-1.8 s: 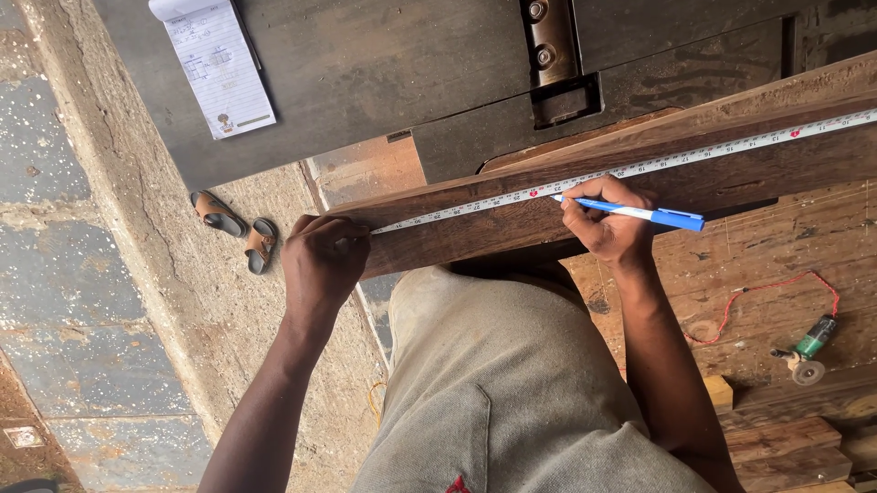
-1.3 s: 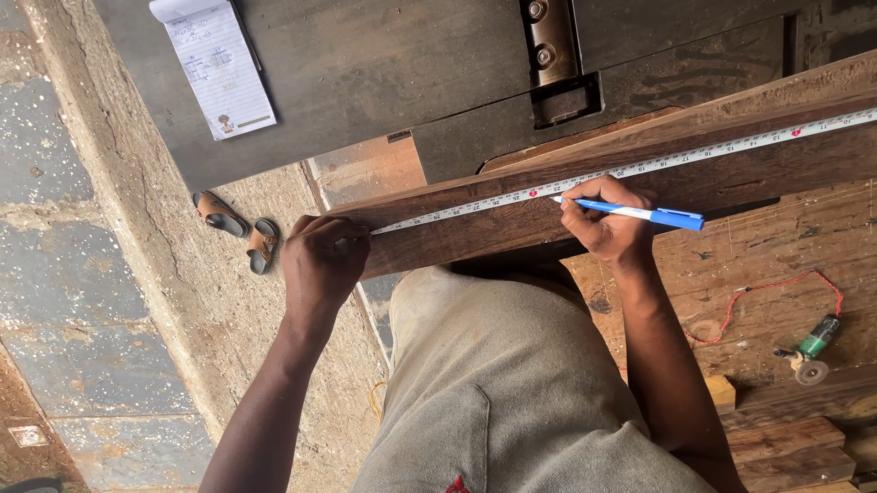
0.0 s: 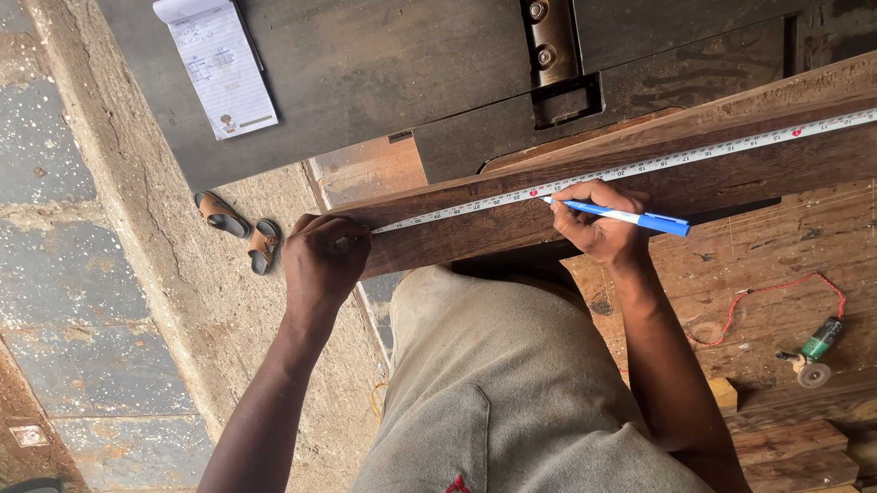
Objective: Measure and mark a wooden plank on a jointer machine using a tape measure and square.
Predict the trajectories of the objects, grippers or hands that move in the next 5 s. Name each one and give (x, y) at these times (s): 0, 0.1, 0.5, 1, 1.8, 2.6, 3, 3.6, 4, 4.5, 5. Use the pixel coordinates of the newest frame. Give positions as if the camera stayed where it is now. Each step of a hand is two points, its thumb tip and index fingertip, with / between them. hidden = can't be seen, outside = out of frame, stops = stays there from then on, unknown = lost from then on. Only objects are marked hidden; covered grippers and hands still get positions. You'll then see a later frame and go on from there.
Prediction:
blue and white pen: (617, 214) (617, 213) (617, 216) (660, 210) (559, 313) (514, 347) (582, 331) (784, 234) (829, 198) (875, 184) (868, 172)
tape measure with white blade: (517, 196) (517, 196) (518, 196) (516, 199) (502, 297) (469, 319) (533, 307) (735, 195) (794, 152) (819, 145) (816, 129)
left hand: (361, 234)/(363, 230) (359, 235)/(363, 231) (361, 234)/(363, 230) (357, 236)/(363, 232) (439, 315)/(443, 301) (425, 328)/(417, 311) (482, 316)/(475, 298) (651, 209)/(649, 209) (714, 163)/(720, 160) (719, 158)/(723, 152) (705, 148)/(711, 141)
right hand: (554, 202)/(559, 198) (553, 202)/(558, 198) (553, 202)/(559, 198) (625, 171)/(610, 161) (527, 289)/(531, 287) (473, 334)/(492, 318) (541, 317)/(560, 305) (763, 207)/(767, 209) (822, 158)/(816, 160) (863, 146)/outside (857, 133)/outside

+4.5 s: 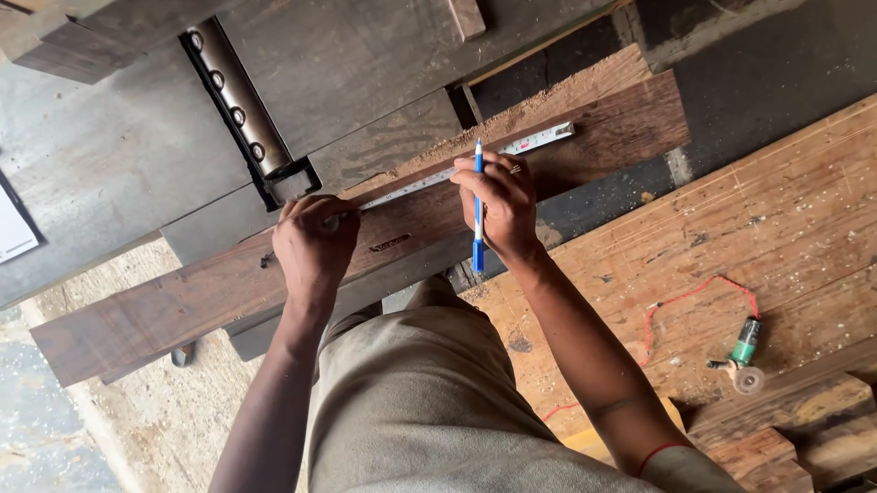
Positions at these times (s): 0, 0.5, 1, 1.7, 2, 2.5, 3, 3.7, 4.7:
blue and white pen: (478, 207) (479, 198) (480, 193) (482, 195) (489, 198) (604, 165) (593, 141) (591, 143) (563, 130)
tape measure with white blade: (422, 185) (425, 171) (426, 171) (424, 173) (429, 170) (432, 174) (431, 172) (432, 173) (395, 184)
left hand: (349, 209)/(348, 204) (344, 202)/(345, 196) (347, 200)/(347, 194) (347, 200)/(349, 197) (344, 201)/(349, 196) (346, 202)/(348, 201) (344, 202)/(346, 199) (347, 205)/(347, 202) (301, 214)/(300, 208)
right hand: (460, 179)/(459, 173) (460, 169)/(462, 163) (462, 165)/(464, 161) (463, 167)/(465, 162) (472, 169)/(471, 163) (563, 149)/(553, 146) (539, 147)/(539, 143) (537, 148)/(538, 144) (503, 137)/(514, 132)

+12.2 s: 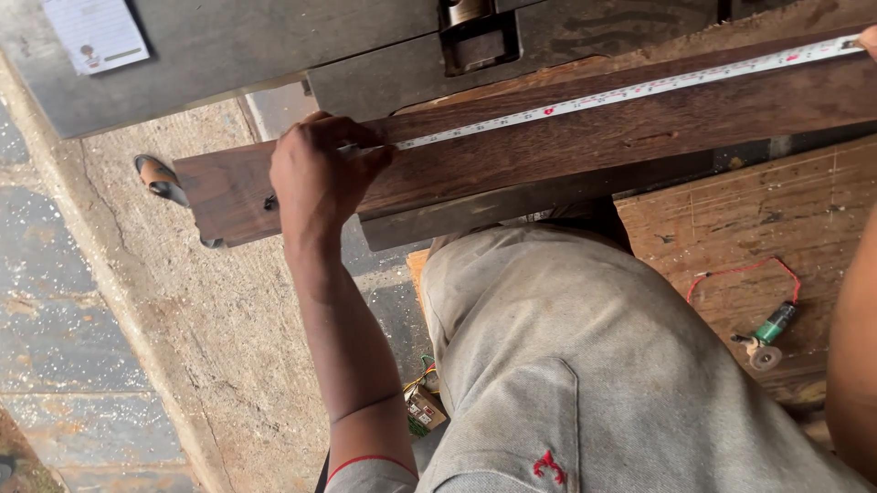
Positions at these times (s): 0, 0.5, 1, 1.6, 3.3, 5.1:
tape measure with white blade: (589, 101) (593, 99) (595, 99) (603, 95) (592, 89) (608, 78)
left hand: (389, 151)/(375, 139) (398, 146)/(383, 128) (406, 146)/(390, 128) (410, 141)/(394, 126) (400, 132)/(383, 122) (396, 132)/(379, 122)

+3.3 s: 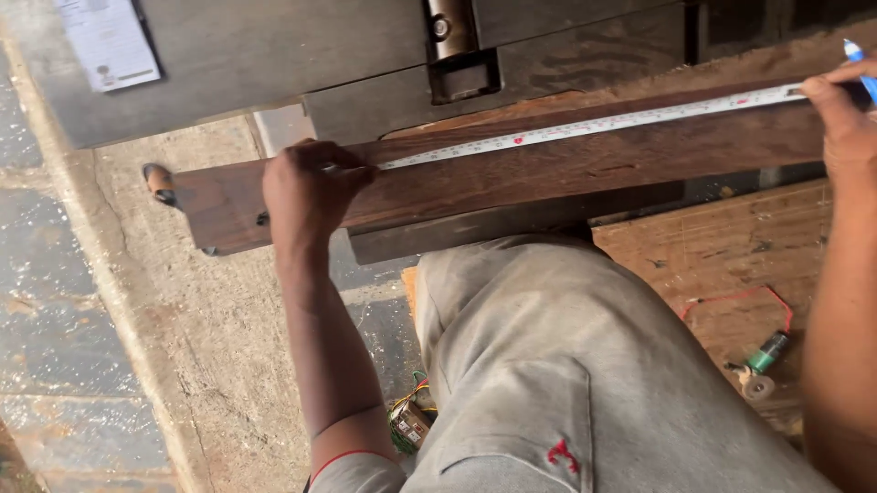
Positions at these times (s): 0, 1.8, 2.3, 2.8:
tape measure with white blade: (562, 131) (568, 127) (544, 134) (571, 126)

